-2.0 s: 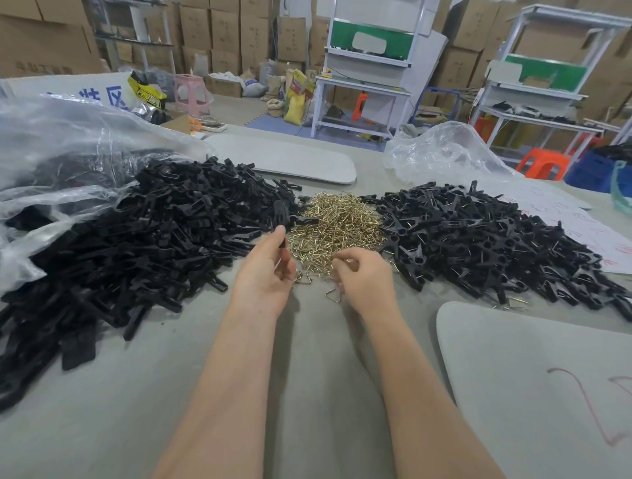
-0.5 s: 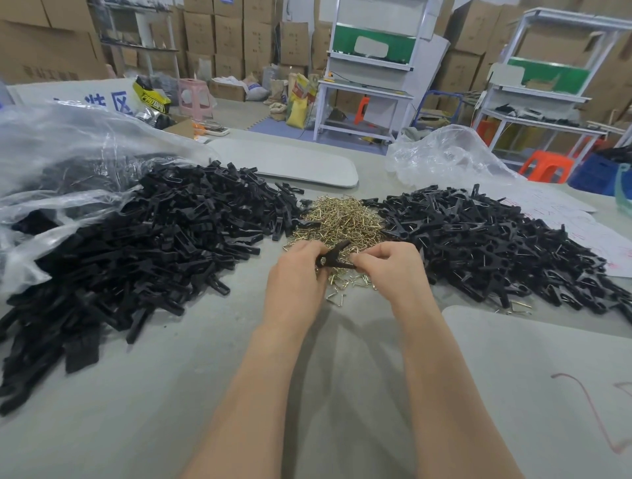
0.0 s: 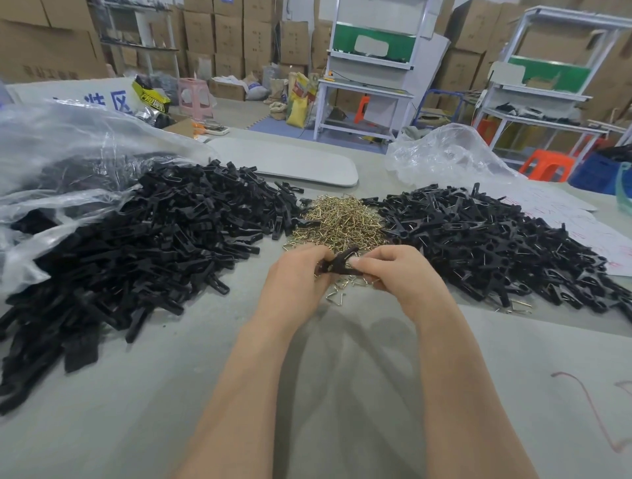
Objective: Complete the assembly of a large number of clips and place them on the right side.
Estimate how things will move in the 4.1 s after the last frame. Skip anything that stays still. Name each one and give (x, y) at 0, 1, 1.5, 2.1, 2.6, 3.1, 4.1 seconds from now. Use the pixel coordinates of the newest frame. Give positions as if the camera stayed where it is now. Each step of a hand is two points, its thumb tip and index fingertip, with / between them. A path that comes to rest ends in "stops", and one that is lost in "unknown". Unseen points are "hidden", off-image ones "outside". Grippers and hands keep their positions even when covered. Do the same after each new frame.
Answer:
black plastic clip: (340, 263) (352, 258) hidden hidden hidden hidden hidden
black plastic clip: hidden hidden hidden (285, 257) (307, 249) (310, 254) (309, 243)
left hand: (336, 273)/(338, 259) (353, 268)/(349, 263) (248, 208)/(241, 189) (244, 225)/(239, 206) (308, 251)/(306, 244) (300, 237)/(297, 238) (301, 231)/(309, 240)
right hand: (347, 262)/(355, 269) (361, 240)/(334, 267) (311, 237)/(339, 202) (282, 260)/(282, 240) (306, 262)/(305, 240) (320, 248)/(311, 237) (312, 243)/(316, 228)

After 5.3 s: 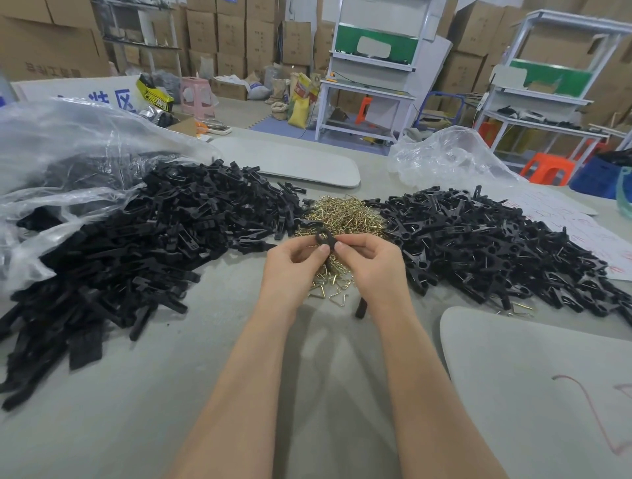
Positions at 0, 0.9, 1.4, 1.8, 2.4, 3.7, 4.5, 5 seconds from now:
black plastic clip: (327, 244) (291, 224) (303, 227) (329, 246) (343, 262) (373, 266) (410, 225) hidden
black plastic clip half: (361, 308) (361, 308) (361, 308) (361, 308) (361, 308) (361, 308) (361, 308) (345, 296)
left hand: (327, 246)/(331, 237) (292, 231)/(294, 238) (307, 232)/(314, 237) (327, 257)/(323, 245) (336, 269)/(341, 253) (372, 273)/(367, 262) (314, 244)/(301, 221) (305, 271)/(310, 243)
right hand: (337, 246)/(335, 238) (309, 286)/(317, 278) (324, 275)/(322, 272) (373, 234)/(375, 221) (360, 255)/(361, 257) (399, 245)/(332, 265) (394, 214)/(413, 219) (340, 288)/(351, 277)

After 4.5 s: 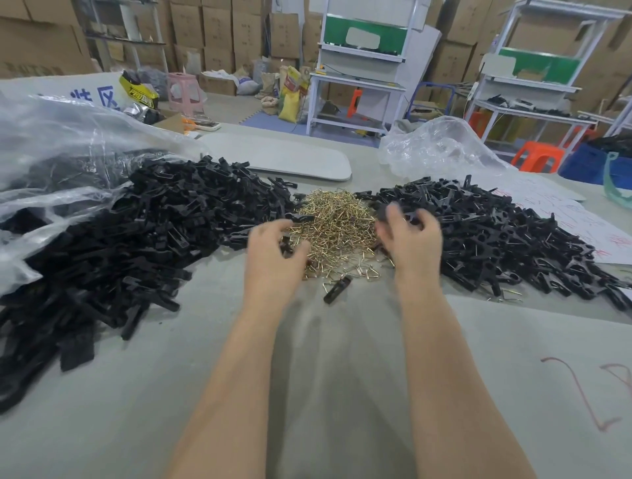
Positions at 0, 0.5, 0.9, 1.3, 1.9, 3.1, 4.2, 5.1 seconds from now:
black plastic clip half: (338, 289) (338, 288) (344, 263) (303, 249) (313, 236) (320, 239) (305, 224) (333, 249)
left hand: (305, 237)/(292, 215) (298, 265)/(301, 237) (299, 240)/(299, 240) (296, 234)/(302, 233) (308, 233)/(309, 225) (316, 235)/(318, 226) (309, 236)/(310, 236) (325, 256)/(332, 237)
right hand: (384, 205)/(403, 210) (333, 281)/(343, 270) (337, 244)/(339, 243) (303, 241)/(302, 233) (321, 233)/(321, 228) (332, 239)/(325, 232) (339, 251)/(342, 244) (343, 236)/(345, 242)

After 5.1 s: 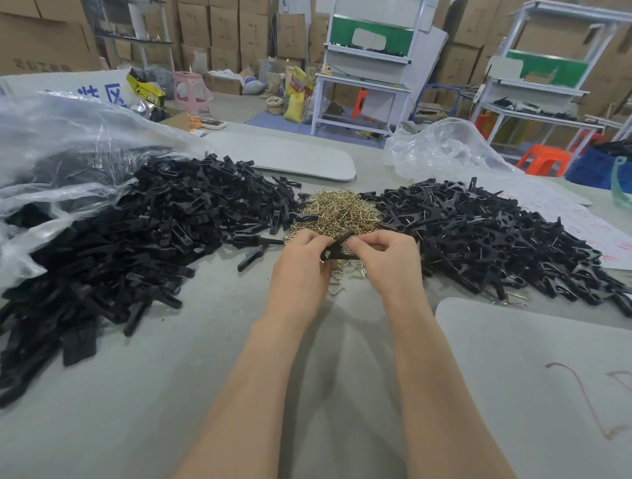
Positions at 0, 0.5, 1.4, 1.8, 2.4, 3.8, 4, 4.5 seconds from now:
black plastic clip half: (337, 250) (353, 258) (413, 194) hidden hidden hidden hidden hidden
black plastic clip: hidden hidden hidden (254, 253) (312, 238) (320, 237) (322, 241) (285, 215)
left hand: (328, 257)/(336, 237) (347, 271)/(355, 253) (296, 250)/(282, 225) (244, 257)/(248, 249) (306, 247)/(310, 236) (318, 243)/(316, 236) (318, 232)/(314, 230) (288, 227)/(288, 226)
right hand: (347, 237)/(349, 243) (356, 244)/(338, 259) (383, 188)/(412, 184) (271, 234)/(259, 223) (318, 219)/(321, 216) (330, 241)/(324, 234) (331, 240)/(323, 234) (305, 276)/(318, 258)

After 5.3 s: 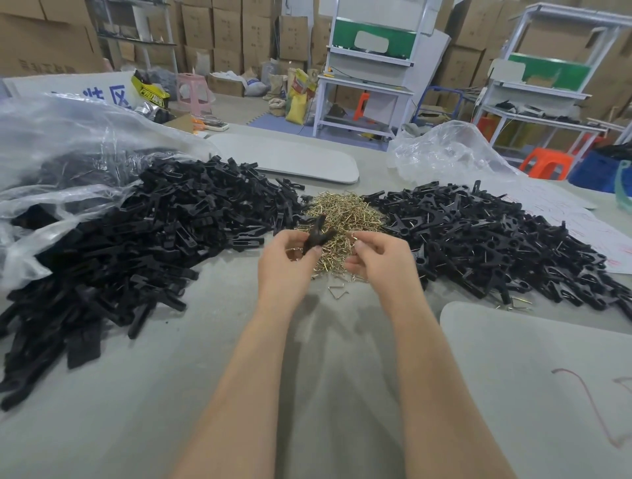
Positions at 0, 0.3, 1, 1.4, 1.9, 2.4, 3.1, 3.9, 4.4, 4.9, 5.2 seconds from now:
black plastic clip: (317, 237) (326, 251) (339, 261) (355, 257) (357, 258) (352, 253) hidden hidden hidden hidden hidden
black plastic clip half: hidden hidden hidden hidden hidden hidden hidden (266, 232) (323, 245) (331, 234) (326, 238)
black plastic clip half: hidden hidden hidden hidden hidden hidden hidden hidden (294, 236) (309, 236) (318, 237)
left hand: (318, 247)/(314, 236) (317, 257)/(322, 241) (332, 267)/(338, 250) (351, 271)/(353, 257) (357, 272)/(359, 247) (352, 262)/(356, 242) (229, 230)/(223, 221) (254, 232)/(248, 231) (306, 238)/(308, 236) (317, 245)/(317, 232) (321, 245)/(319, 230)
right hand: (359, 243)/(347, 231) (359, 237)/(359, 235) (355, 258)/(363, 253) (358, 238)/(328, 269) (356, 236)/(327, 266) (351, 234)/(321, 261) (332, 196)/(368, 175) (273, 232)/(274, 229) (309, 249)/(318, 232) (334, 239)/(336, 227) (333, 242)/(326, 232)

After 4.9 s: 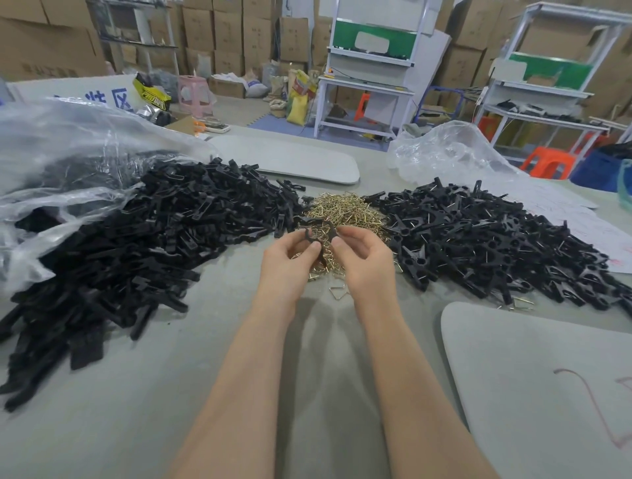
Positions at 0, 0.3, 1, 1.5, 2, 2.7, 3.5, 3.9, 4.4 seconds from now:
black plastic clip half: (332, 235) (326, 239) (329, 242) (328, 242) (250, 236) (272, 228) (328, 242) (328, 245) (330, 238)
black plastic clip half: (310, 237) (318, 238) (320, 239) (319, 239) (208, 204) hidden hidden hidden hidden
left hand: (317, 246)/(318, 233) (321, 246)/(320, 231) (322, 243)/(321, 232) (323, 246)/(320, 237) (219, 205)/(208, 203) (244, 228)/(236, 223) (323, 246)/(321, 233) (328, 244)/(321, 225) (316, 229)/(314, 229)
right hand: (335, 240)/(336, 228) (333, 243)/(327, 233) (338, 243)/(331, 234) (338, 245)/(330, 236) (252, 235)/(252, 235) (275, 231)/(276, 224) (336, 244)/(331, 234) (339, 245)/(323, 239) (341, 234)/(341, 246)

